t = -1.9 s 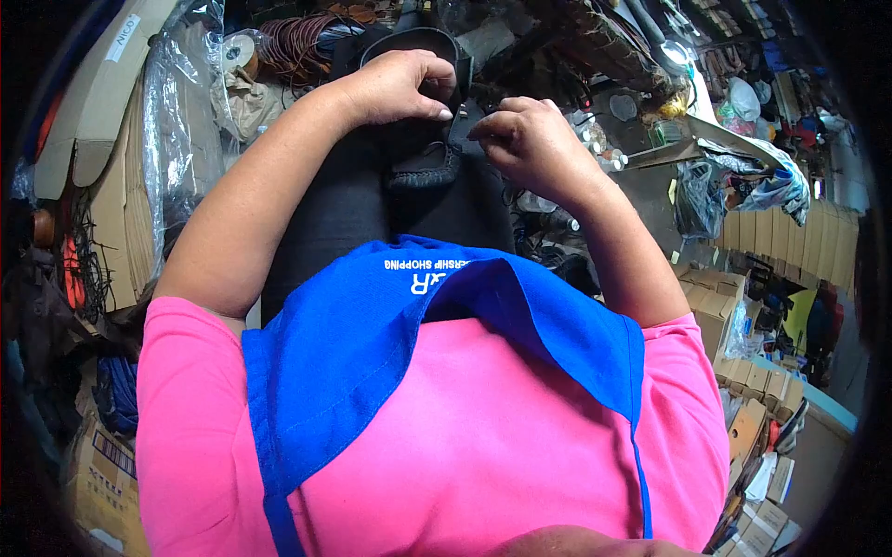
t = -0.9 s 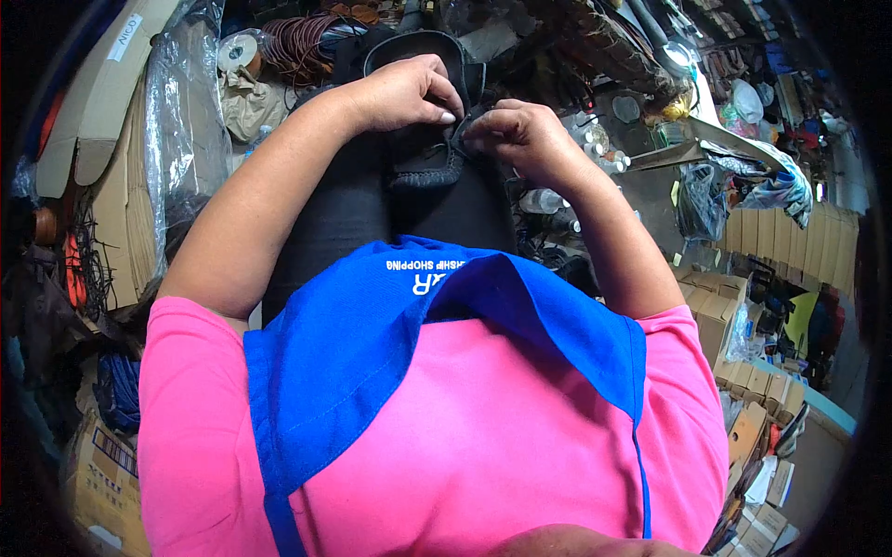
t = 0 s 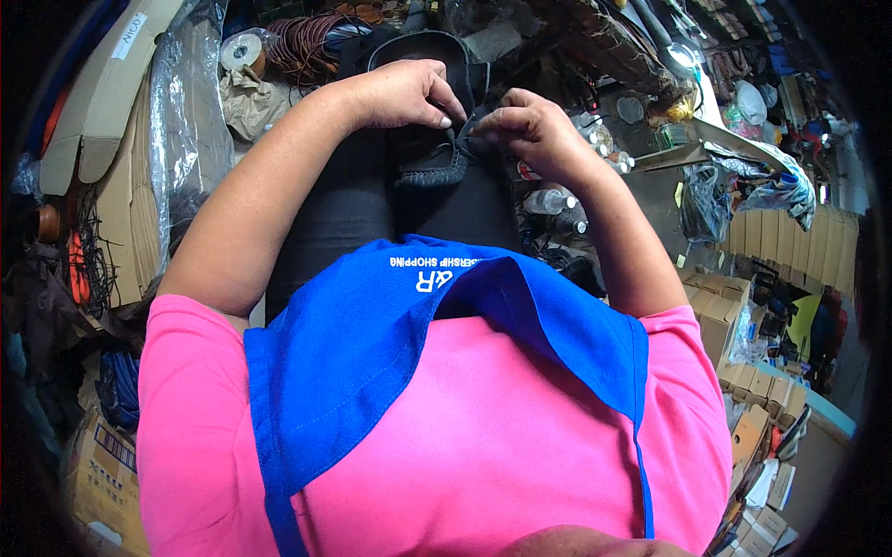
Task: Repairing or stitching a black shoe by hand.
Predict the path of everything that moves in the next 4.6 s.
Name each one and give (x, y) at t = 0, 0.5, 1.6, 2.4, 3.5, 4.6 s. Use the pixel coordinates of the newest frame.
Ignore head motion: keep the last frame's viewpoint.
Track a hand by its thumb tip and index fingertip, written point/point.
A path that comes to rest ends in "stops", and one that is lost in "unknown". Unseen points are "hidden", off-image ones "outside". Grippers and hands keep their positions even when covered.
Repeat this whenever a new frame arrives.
metal stitching needle: hidden hidden hidden (441, 140) (445, 140) (421, 151)
left hand: (444, 129)/(460, 120) (444, 129)/(460, 122) (356, 132)/(395, 101) (409, 145)/(428, 135) (410, 143)/(428, 134) (392, 159)/(400, 147)
right hand: (496, 141)/(479, 128) (495, 141)/(478, 132) (482, 163)/(469, 143) (489, 147)/(468, 138) (488, 147)/(469, 138) (489, 176)/(464, 146)

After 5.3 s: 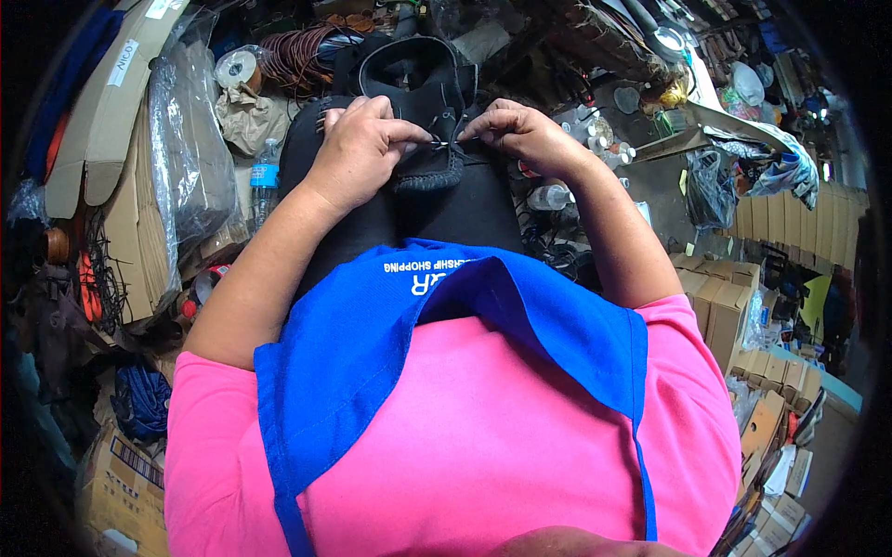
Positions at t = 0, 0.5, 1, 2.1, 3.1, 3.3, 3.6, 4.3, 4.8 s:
metal stitching needle: (449, 142) (449, 141) (450, 142) (453, 139) hidden hidden hidden (503, 149) hidden
left hand: (404, 146)/(424, 137) (403, 146)/(423, 137) (411, 148)/(425, 138) (439, 106)/(428, 97) (425, 150)/(423, 133) (429, 150)/(424, 135) (426, 147)/(426, 137) stops
right hand: (491, 144)/(463, 137) (486, 144)/(465, 139) (481, 148)/(461, 140) (481, 150)/(460, 138) (469, 151)/(456, 127) (462, 150)/(455, 135) (454, 150)/(460, 145) (503, 160)/(503, 157) (494, 125)/(491, 111)

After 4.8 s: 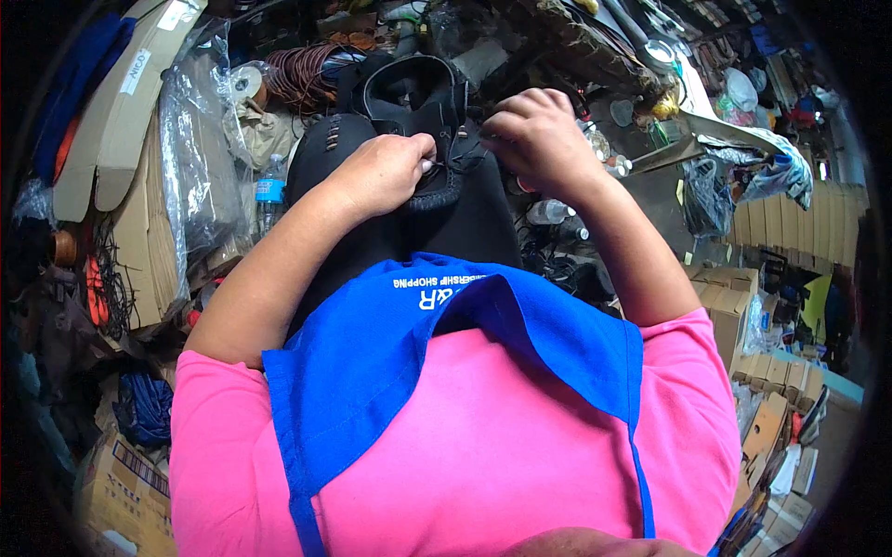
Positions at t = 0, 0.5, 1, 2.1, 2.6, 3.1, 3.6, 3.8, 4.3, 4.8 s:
dark stitching thread: (463, 157) (443, 163) (473, 151) hidden hidden hidden (466, 170) (442, 159) stops
left hand: (425, 165)/(426, 157) (364, 174)/(373, 167) (331, 107)/(342, 115) (441, 159)/(447, 145) (427, 166)/(450, 156) (427, 157)/(442, 131) (421, 170)/(420, 153) (372, 140)/(376, 125) (346, 81)/(349, 114) (337, 167)/(332, 117)
right hand: (496, 142)/(493, 128) (523, 162)/(506, 152) (554, 85)/(532, 87) (472, 163)/(466, 155) (481, 170)/(467, 166) (462, 165)/(455, 160) (496, 160)/(499, 168) (550, 125)/(533, 132) (484, 184)/(509, 189) (521, 115)/(514, 75)

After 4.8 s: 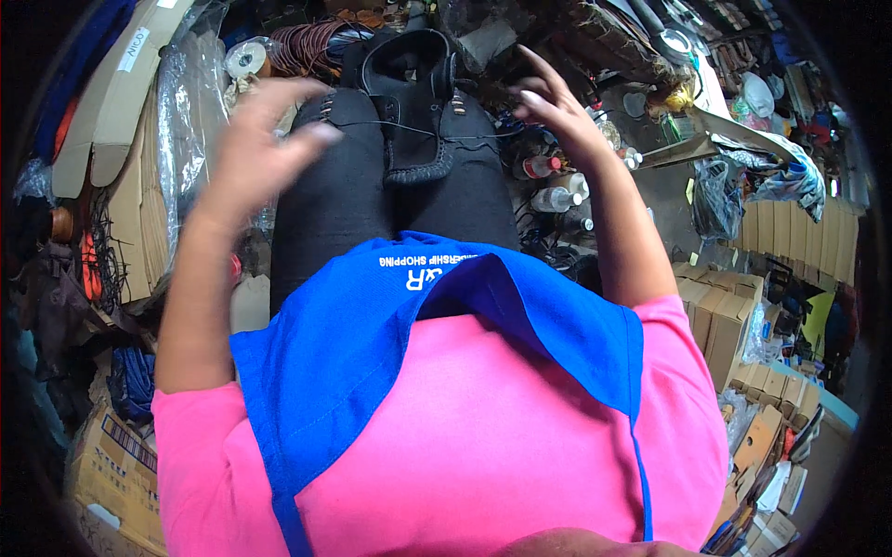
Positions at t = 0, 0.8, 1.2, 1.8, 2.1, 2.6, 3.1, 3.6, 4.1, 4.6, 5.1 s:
metal stitching needle: hidden hidden (488, 141) (462, 145) (458, 144) (456, 138) (455, 139) (438, 142) (447, 145) stops
metal stitching needle: hidden hidden hidden hidden hidden hidden hidden (417, 146) (432, 145) stops
dark stitching thread: (438, 135) (438, 135) (455, 160) hidden hidden hidden hidden hidden hidden hidden hidden
left hand: (324, 145)/(319, 94) (409, 191)/(423, 164) (409, 195)/(416, 161) (440, 118)/(445, 92) (439, 126)/(447, 108) (433, 137)/(452, 121) (429, 139)/(453, 120) (375, 164)/(393, 151) (402, 147)/(419, 138) (411, 148)/(423, 141) (407, 152)/(415, 142)
right hand: (521, 93)/(517, 53) (458, 153)/(491, 152) (505, 164)/(520, 165) (487, 151)/(476, 138) (484, 151)/(472, 138) (474, 156)/(466, 141) (471, 152)/(464, 141) (477, 172)/(456, 151) (492, 151)/(461, 142) (479, 153)/(459, 143) (471, 158)/(457, 142)

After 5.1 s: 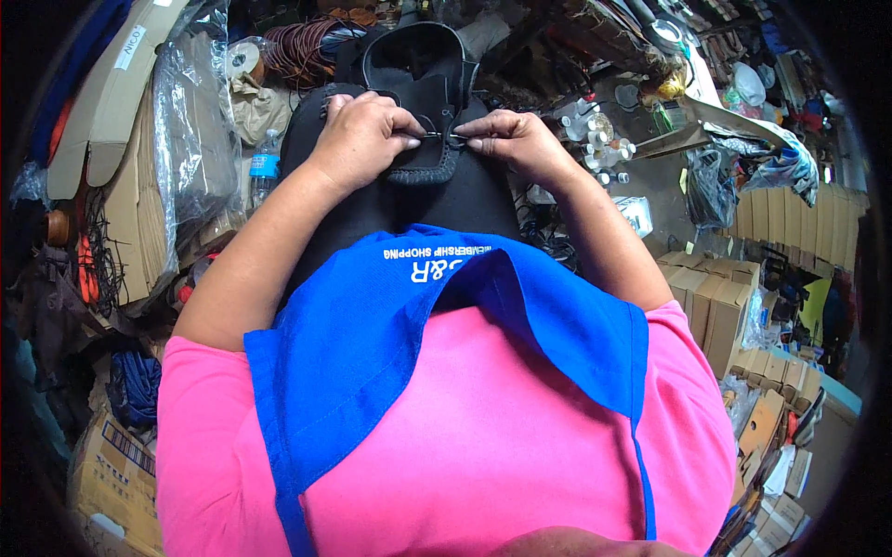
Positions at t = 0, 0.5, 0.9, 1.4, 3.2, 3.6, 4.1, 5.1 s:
metal stitching needle: (449, 134) (449, 136) (471, 127) (505, 131) (528, 125) (502, 120) (467, 115) (453, 136)
metal stitching needle: (431, 135) (429, 134) (427, 133) hidden (311, 158) hidden hidden hidden
dark stitching thread: hidden hidden (457, 137) (475, 135) (431, 139) (436, 130) hidden hidden
left hand: (409, 142)/(416, 132) (433, 142)/(429, 124) (410, 134)/(410, 127) (416, 138)/(420, 132) (296, 166)/(304, 156) (291, 119)/(294, 131) (425, 126)/(438, 90) (427, 137)/(444, 125)
right hand: (472, 148)/(457, 133) (455, 138)/(457, 133) (479, 135)/(481, 129) (513, 146)/(516, 145) (545, 134)/(547, 128) (565, 74)/(553, 76) (489, 118)/(483, 108) (482, 148)/(467, 140)

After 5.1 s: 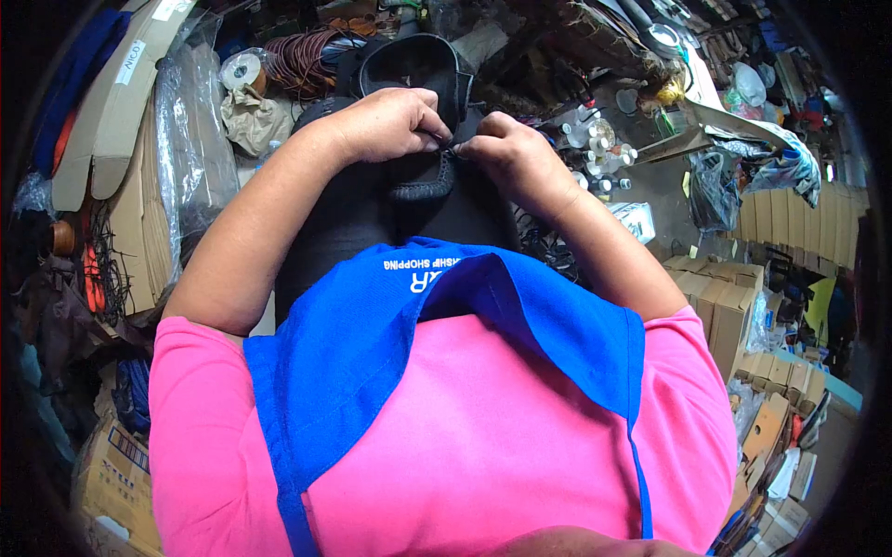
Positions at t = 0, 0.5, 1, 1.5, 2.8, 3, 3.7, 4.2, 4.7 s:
metal stitching needle: (452, 149) (464, 146) (478, 143) (490, 138) hidden hidden (458, 133) stops
dark stitching thread: hidden hidden (440, 151) (439, 149) (459, 152) hidden hidden hidden hidden
left hand: (425, 149)/(442, 138) (423, 140)/(437, 117) (369, 189)/(374, 159) (353, 200)/(361, 173) (367, 189)/(362, 142) (420, 210)/(415, 175) (431, 111)/(437, 72) (431, 124)/(433, 107) (437, 127)/(444, 114)
right hand: (480, 160)/(465, 152) (468, 152)/(463, 150) (486, 139)/(492, 151) (500, 138)/(490, 134) (514, 121)/(506, 115) (450, 151)/(468, 143) (484, 138)/(470, 127) (475, 148)/(465, 134) (481, 145)/(468, 132)

